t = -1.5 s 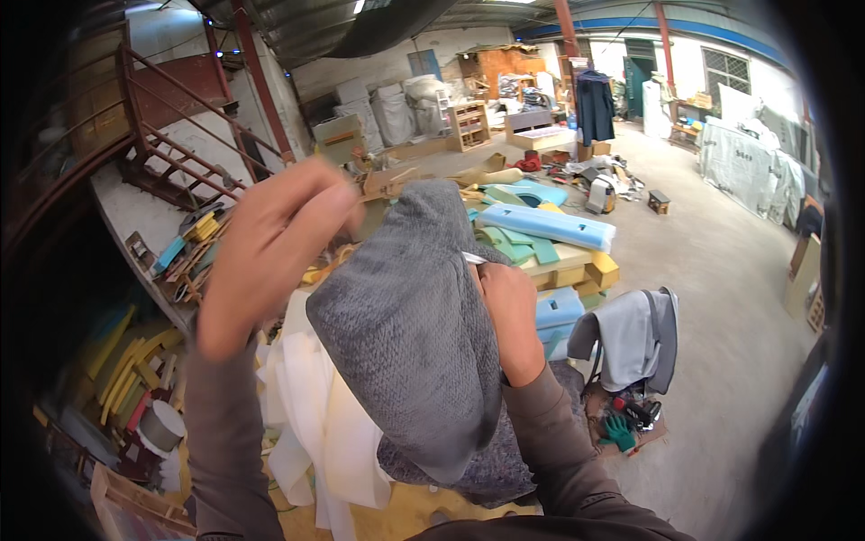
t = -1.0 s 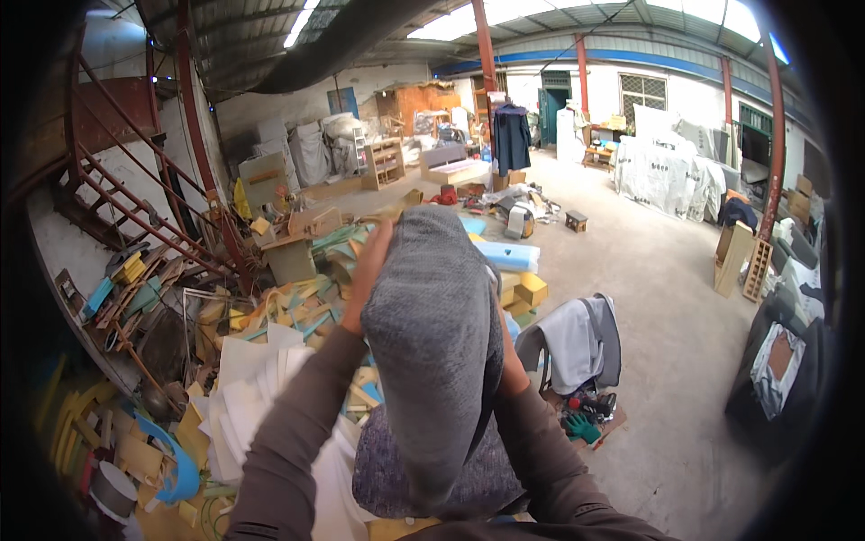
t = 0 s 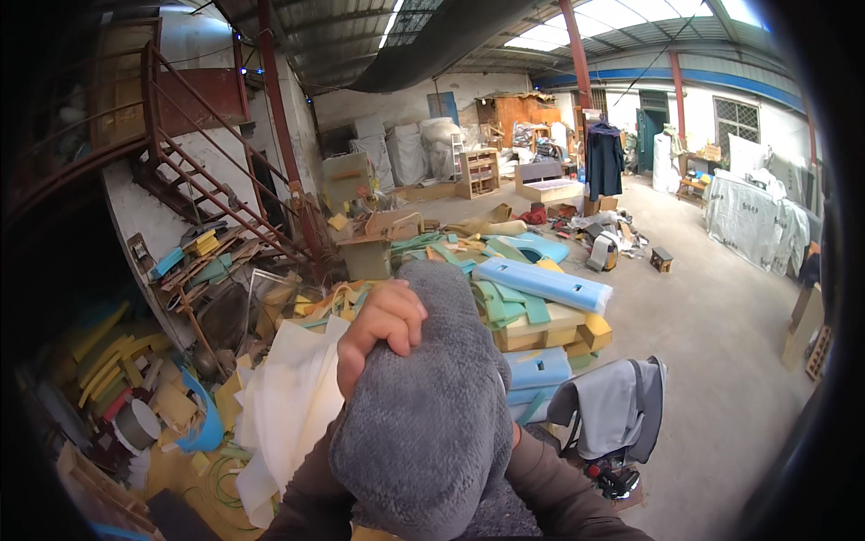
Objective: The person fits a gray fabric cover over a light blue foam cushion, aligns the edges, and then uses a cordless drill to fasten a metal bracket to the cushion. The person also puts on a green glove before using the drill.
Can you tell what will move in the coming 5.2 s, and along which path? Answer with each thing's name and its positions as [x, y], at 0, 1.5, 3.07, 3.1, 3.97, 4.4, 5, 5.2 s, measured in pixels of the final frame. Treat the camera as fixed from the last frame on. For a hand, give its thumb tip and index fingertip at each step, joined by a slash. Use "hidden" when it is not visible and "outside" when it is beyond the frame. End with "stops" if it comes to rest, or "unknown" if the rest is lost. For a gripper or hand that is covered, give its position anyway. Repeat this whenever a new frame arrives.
blue foam cushion in gray fabric cover: [426, 413] [434, 385] [395, 397] [392, 397] [349, 387] [355, 385] [350, 374] [358, 377]
left hand: [333, 346]/[406, 351] [388, 255]/[433, 275] [380, 364]/[333, 371] [369, 351]/[326, 367] [243, 369]/[259, 374] [297, 339]/[275, 364] [319, 410]/[285, 350] [300, 374]/[292, 362]
right hand: [435, 394]/[431, 362] [449, 368]/[449, 338] [364, 397]/[353, 360] [360, 397]/[349, 361] [327, 417]/[304, 386] [331, 415]/[306, 381] [404, 394]/[421, 353] [407, 329]/[396, 289]

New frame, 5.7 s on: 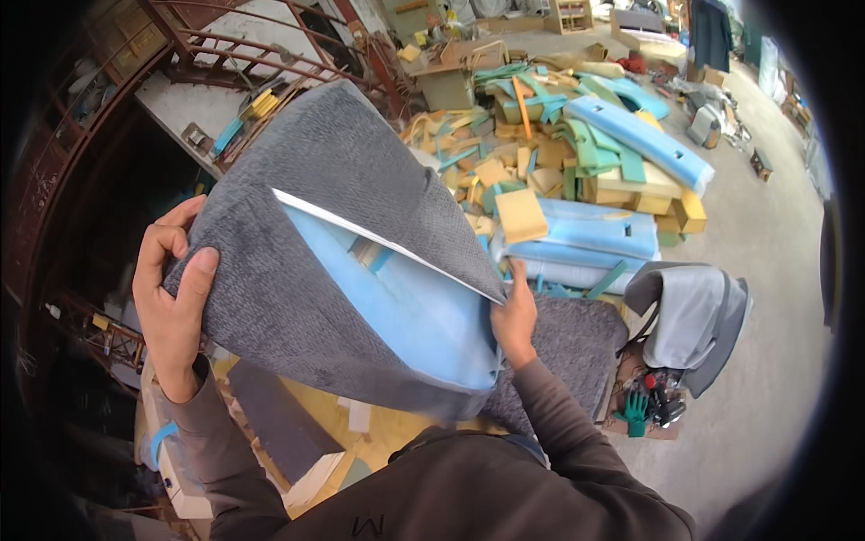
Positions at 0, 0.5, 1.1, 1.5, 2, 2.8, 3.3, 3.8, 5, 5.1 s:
blue foam cushion in gray fabric cover: [345, 257] [317, 285] [475, 301] [436, 208] [363, 226] [398, 290] [408, 300] [415, 313] [416, 325] [419, 327]
left hand: [211, 257]/[187, 259] [158, 276]/[164, 276] [306, 343]/[325, 342] [399, 278]/[414, 281] [347, 58]/[409, 59] [518, 31]/[459, 89] outside/[489, 49] outside/[494, 40] [133, 325]/[232, 294] [121, 327]/[247, 278]
right hand: [507, 299]/[516, 264] [503, 372]/[515, 364] [624, 249]/[635, 236] [517, 123]/[521, 67] [420, 199]/[458, 126] [528, 204]/[535, 161] [537, 211]/[557, 163] [522, 250]/[564, 174] [462, 201]/[450, 156] [472, 213]/[459, 175]

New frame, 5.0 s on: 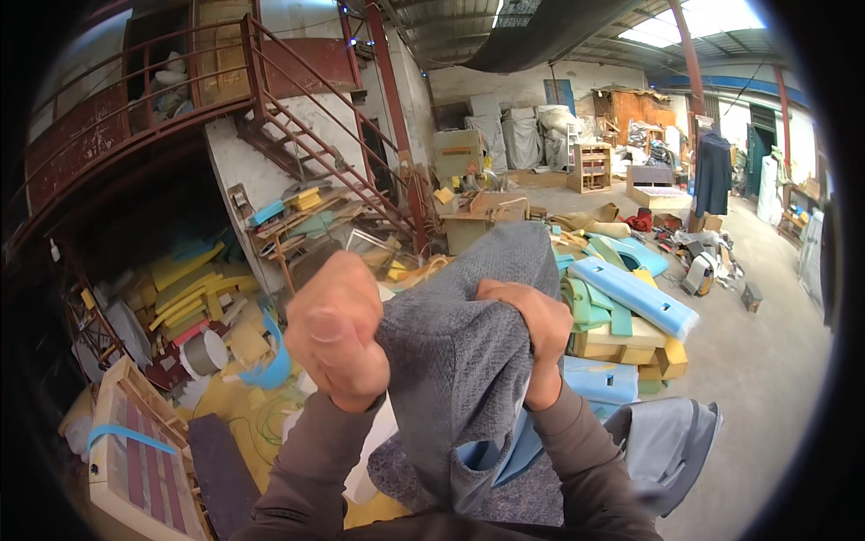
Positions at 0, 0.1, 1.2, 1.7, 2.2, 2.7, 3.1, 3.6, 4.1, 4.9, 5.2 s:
blue foam cushion in gray fabric cover: [459, 358] [460, 360] [449, 365] [461, 363] [484, 371] [462, 352] [437, 342] [431, 338] [410, 333] [403, 423] [455, 470]
left hand: [349, 304]/[377, 319] [319, 303]/[381, 316] [416, 254]/[464, 278] [381, 246]/[431, 295] [471, 241]/[500, 268] [390, 239]/[446, 275] [376, 235]/[409, 284] [304, 277]/[363, 314] [313, 250]/[323, 274] [306, 381]/[310, 379] [360, 467]/[355, 455]
right hand: [485, 314]/[485, 290] [489, 320]/[487, 299] [495, 312]/[489, 271] [495, 322]/[502, 270] [517, 314]/[529, 262] [517, 310]/[521, 279] [482, 313]/[494, 273] [483, 298]/[489, 254] [501, 411]/[519, 381] [559, 432]/[555, 427] [530, 468]/[528, 457]

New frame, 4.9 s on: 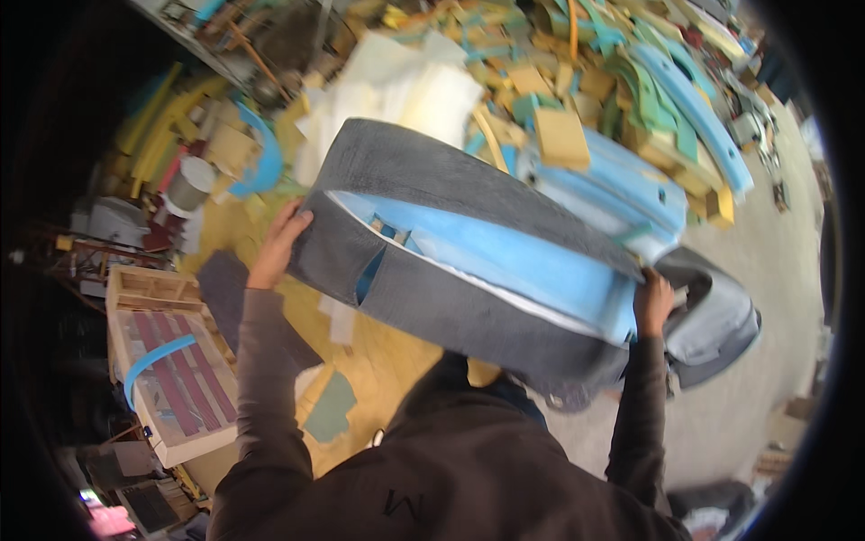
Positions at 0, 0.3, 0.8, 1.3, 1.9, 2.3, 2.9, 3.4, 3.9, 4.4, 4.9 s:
blue foam cushion in gray fabric cover: [466, 257] [517, 300] [517, 298] [512, 296] [494, 292] [501, 284] [545, 309] [573, 322] [573, 332] [578, 336] [568, 328]
left hand: [306, 217]/[310, 205] [396, 296]/[388, 278] [412, 288]/[406, 278] [413, 282]/[406, 271] [393, 300]/[390, 295] [391, 287]/[388, 281] [550, 294]/[562, 283] [561, 276]/[570, 268] [582, 322]/[584, 316] [578, 340]/[581, 329] [573, 338]/[573, 332]
right hand: [644, 280]/[639, 269] [600, 309]/[600, 293] [541, 341]/[547, 335] [522, 330]/[527, 325] [425, 308]/[435, 303] [417, 278]/[420, 273] [626, 383]/[634, 392] [639, 377]/[632, 381] [573, 368]/[600, 365] [567, 360]/[591, 355] [585, 369]/[606, 364]

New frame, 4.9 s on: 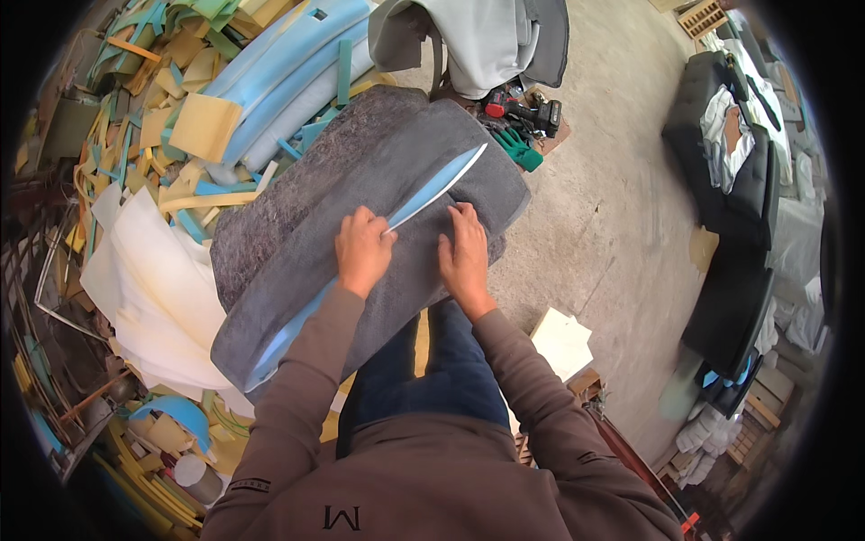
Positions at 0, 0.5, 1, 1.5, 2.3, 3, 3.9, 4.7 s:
blue foam cushion in gray fabric cover: [376, 246] [372, 245] [369, 253] [370, 253] [385, 240] [421, 216] [400, 240] [395, 240]
left hand: [395, 239]/[387, 236] [365, 227]/[365, 219] [372, 247]/[372, 236] [441, 229]/[423, 197] [435, 195]/[428, 181] [440, 182]/[436, 163] [372, 253]/[368, 231] [348, 270]/[340, 262]
right hand: [443, 240]/[450, 210] [425, 294]/[426, 307] [430, 285]/[443, 276] [422, 187]/[415, 176] [419, 195]/[414, 186] [397, 188]/[399, 187] [496, 190]/[502, 187] [522, 169]/[530, 165]

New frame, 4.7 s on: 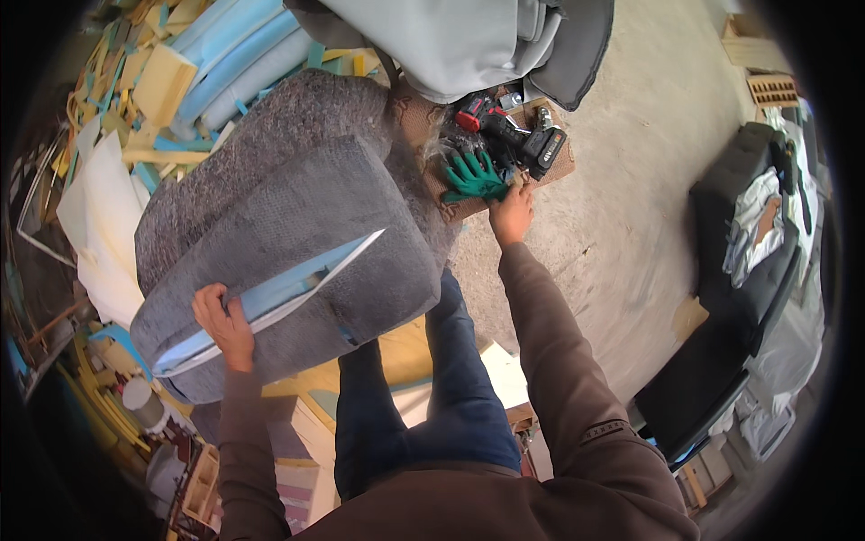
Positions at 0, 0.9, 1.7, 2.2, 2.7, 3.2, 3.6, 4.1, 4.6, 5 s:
blue foam cushion in gray fabric cover: [291, 270] [275, 283] stops
green work glove: [477, 179] [451, 328] [505, 299] [572, 248] [515, 139] [564, 165] [627, 262] [614, 291] [556, 292] [496, 218]
red and black cordless drill: [511, 133] [511, 133] [511, 133] [511, 133] [486, 122] [508, 142] [585, 222] [577, 230] [521, 237] [461, 181]
clear plastic bag of screws: [450, 147] [450, 147] [450, 147] [450, 147] [451, 157] [448, 149] [474, 201] [296, 391] [209, 352] [203, 346]
left hand: [232, 298]/[224, 289] [448, 342]/[440, 347] [484, 348]/[471, 347] [588, 314]/[566, 322] [447, 160]/[435, 161] [435, 156]/[433, 156] [473, 218]/[474, 227] [273, 424]/[274, 422] [179, 355]/[180, 357] [167, 338]/[163, 330]
right hand: [496, 199]/[508, 194] [481, 345]/[481, 338] [516, 288]/[487, 297] [544, 206]/[528, 215] [489, 140]/[499, 127] [525, 164]/[532, 149] [598, 255]/[598, 234] [586, 269]/[586, 252] [526, 273]/[538, 253] [467, 206]/[479, 186]

